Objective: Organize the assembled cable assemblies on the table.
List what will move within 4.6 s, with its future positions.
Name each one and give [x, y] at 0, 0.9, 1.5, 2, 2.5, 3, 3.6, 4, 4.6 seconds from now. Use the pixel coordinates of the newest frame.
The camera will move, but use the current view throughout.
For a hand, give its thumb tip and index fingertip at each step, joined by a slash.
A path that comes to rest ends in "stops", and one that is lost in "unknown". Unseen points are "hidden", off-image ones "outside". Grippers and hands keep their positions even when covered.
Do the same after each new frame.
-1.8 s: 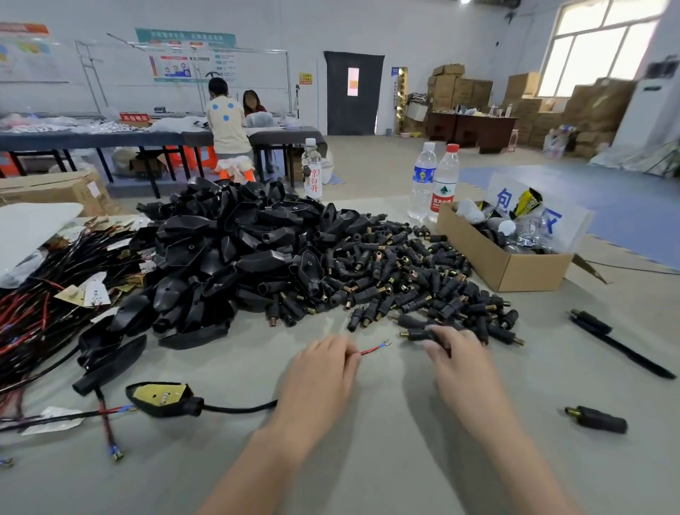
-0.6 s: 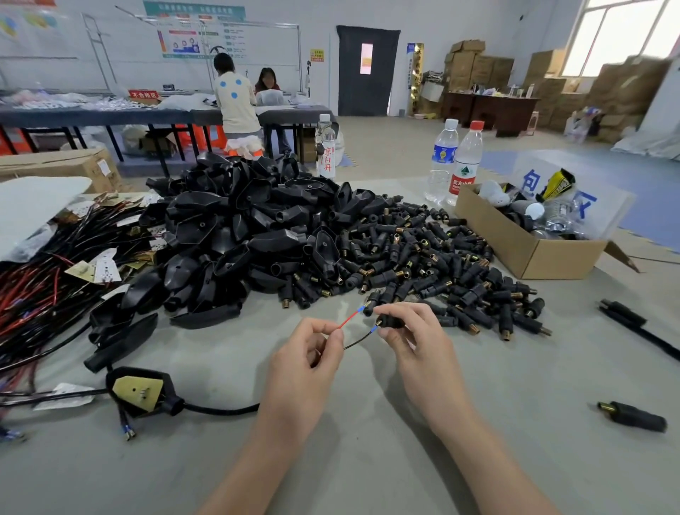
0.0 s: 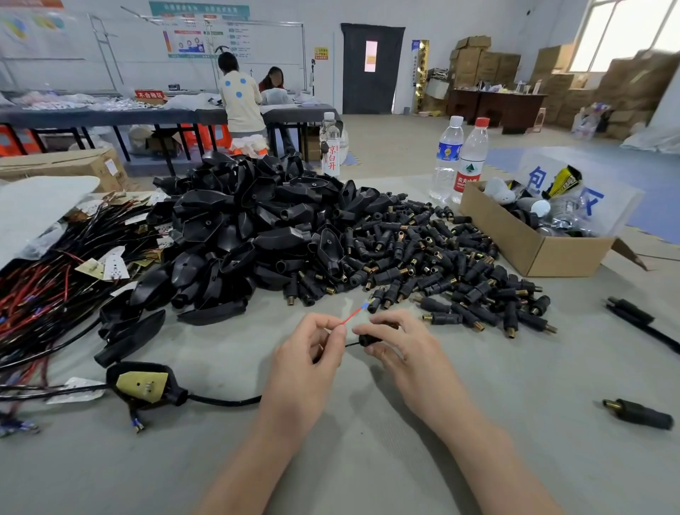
black cylindrical stem with brass tip: [371, 339] [356, 346] [359, 343] stops
black lamp housing with yellow board and cable: [147, 385] [151, 388] [162, 374] [163, 374] [163, 373] [164, 375] [163, 374] [162, 374] [154, 381]
left hand: [341, 326]/[343, 331] [325, 332]/[327, 359] [326, 341]/[320, 368] [327, 338]/[338, 358] [326, 341]/[325, 362] [321, 338]/[329, 354] [333, 344]/[325, 370] [347, 339]/[341, 364] [337, 345]/[336, 350]
right hand: [370, 347]/[353, 331] [355, 355]/[345, 332] [362, 351]/[348, 333] [366, 350]/[348, 333] [366, 347]/[346, 336] [368, 345]/[347, 339] [371, 345]/[350, 335] [369, 345]/[350, 334] [366, 349]/[352, 332]

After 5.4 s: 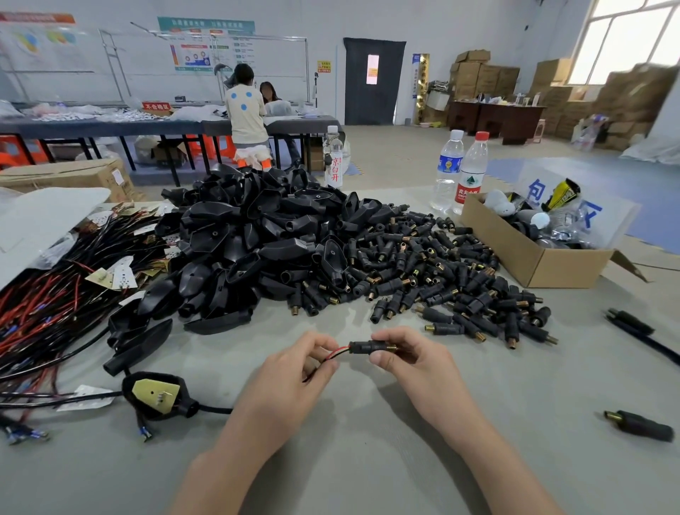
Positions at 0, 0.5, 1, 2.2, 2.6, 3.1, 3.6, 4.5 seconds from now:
black cylindrical stem with brass tip: [369, 347] [366, 359] [360, 360] [348, 353] [389, 332] [386, 331] [373, 340] [380, 334]
black lamp housing with yellow board and cable: [159, 395] [153, 396] [150, 398] [154, 399] [202, 389] [205, 391] [205, 391] [247, 375]
left hand: [335, 362]/[337, 350] [335, 369]/[337, 370] [332, 362]/[333, 363] [343, 361]/[343, 356] [337, 360]/[337, 360] [341, 361]/[353, 343] [348, 358]/[347, 349] [337, 353]/[335, 361]
right hand: [370, 355]/[371, 338] [365, 367]/[365, 345] [360, 370]/[362, 347] [384, 345]/[377, 329] [423, 319]/[421, 305] [397, 327]/[383, 314] [386, 335]/[365, 319] [392, 330]/[378, 313]

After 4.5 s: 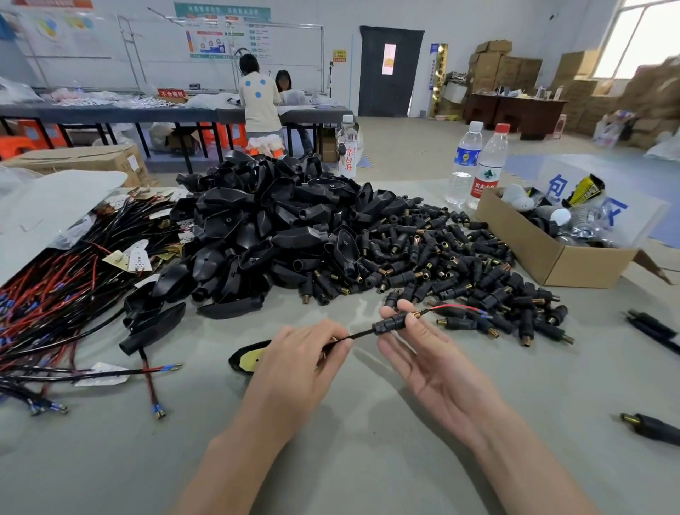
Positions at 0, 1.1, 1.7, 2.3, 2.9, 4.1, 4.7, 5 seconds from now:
black cylindrical stem with brass tip: [391, 324] [392, 328] [374, 337] [386, 328] [384, 331] [375, 334] [369, 343] [368, 348]
black lamp housing with yellow board and cable: [258, 359] [325, 355] [327, 358] [324, 350] [331, 349] [327, 353] [327, 356] [328, 359]
left hand: [347, 342]/[346, 349] [355, 357]/[348, 328] [353, 355]/[352, 344] [342, 348]/[340, 337] [352, 347]/[351, 334] [354, 354]/[347, 336] [357, 358]/[352, 340] [360, 360]/[352, 342]
right hand: [403, 320]/[390, 303] [406, 324]/[394, 307] [395, 321]/[375, 317] [431, 304]/[418, 313] [444, 300]/[425, 300] [395, 330]/[385, 318] [380, 341]/[371, 329] [373, 353]/[369, 338]

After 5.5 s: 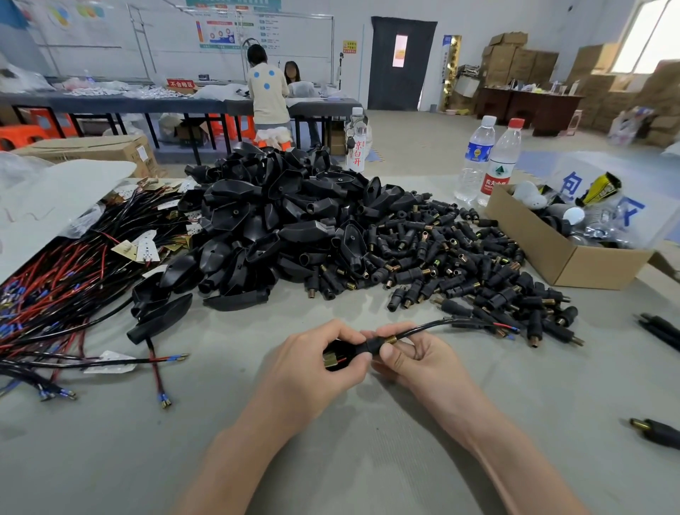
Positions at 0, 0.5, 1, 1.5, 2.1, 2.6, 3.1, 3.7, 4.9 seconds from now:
black cylindrical stem with brass tip: [374, 345] [369, 343] [366, 342] [377, 342] [377, 344] [337, 347] outside outside hidden
black lamp housing with yellow board and cable: [337, 355] [341, 357] [337, 355] [336, 357] [334, 358] [280, 353] outside outside hidden
left hand: [370, 356]/[364, 339] [371, 353]/[374, 334] [365, 349]/[366, 336] [346, 355]/[349, 331] [352, 370]/[347, 331] [294, 371]/[270, 336] outside outside [90, 271]/[97, 280]
right hand: [376, 345]/[370, 333] [397, 329]/[384, 327] [423, 314]/[408, 318] [400, 327]/[394, 330] [400, 326]/[393, 332] [362, 337]/[353, 347] outside outside [253, 338]/[236, 327]

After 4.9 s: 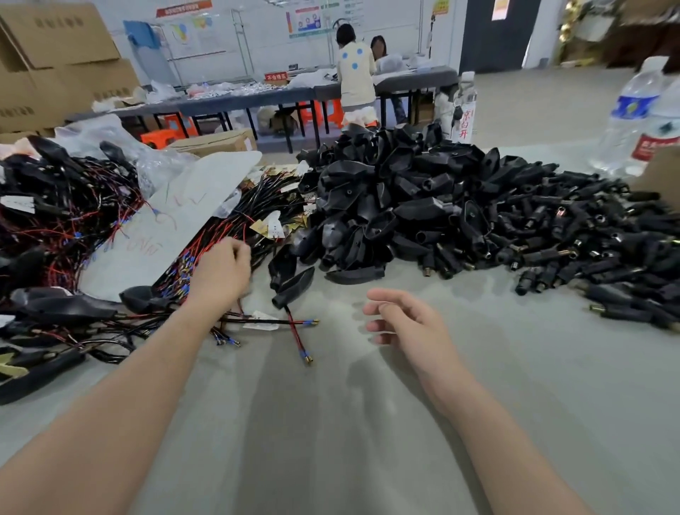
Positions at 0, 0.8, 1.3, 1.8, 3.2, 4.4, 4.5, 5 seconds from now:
red and black cable with LED board: [242, 255] [244, 299] [225, 300] [294, 301] [332, 257] [344, 280] [344, 281] [348, 289]
black plastic lamp housing: [294, 288] [294, 288] [290, 290] [399, 329] [419, 310] [403, 287] [403, 288] [389, 284]
left hand: [243, 243]/[245, 250] [232, 273]/[232, 271] [210, 275]/[212, 269] [258, 271]/[259, 269] [389, 291]/[392, 289] [390, 288]/[396, 282] [391, 287]/[397, 281] [396, 292]/[403, 296]
right hand: [381, 308]/[366, 297] [367, 288]/[353, 291] [297, 285]/[308, 294] [390, 316]/[382, 324] [411, 305]/[392, 307] [417, 312]/[411, 276] [418, 310]/[412, 277] [420, 305]/[414, 285]

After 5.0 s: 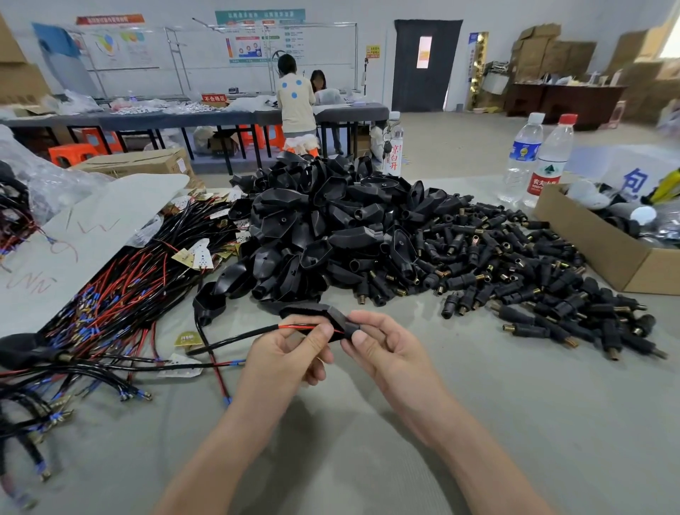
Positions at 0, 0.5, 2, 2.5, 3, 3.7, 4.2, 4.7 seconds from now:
red and black cable with LED board: [276, 327] [298, 313] [413, 323] [453, 322] [452, 321] [455, 326] [462, 323] [389, 305]
black plastic lamp housing: [320, 319] [297, 306] [324, 313] [356, 333] [340, 351] [347, 347] [347, 338] [289, 337]
left hand: [328, 327]/[334, 331] [310, 316]/[307, 310] [333, 320]/[348, 323] [317, 325]/[321, 306] [330, 341]/[333, 320] [327, 358]/[344, 355] [337, 359]/[348, 348] [282, 354]/[293, 349]
right hand: [352, 338]/[346, 317] [369, 324]/[363, 317] [368, 312]/[352, 306] [401, 303]/[387, 307] [367, 322]/[354, 321] [379, 319]/[357, 322] [389, 310]/[370, 313] [470, 306]/[442, 298]

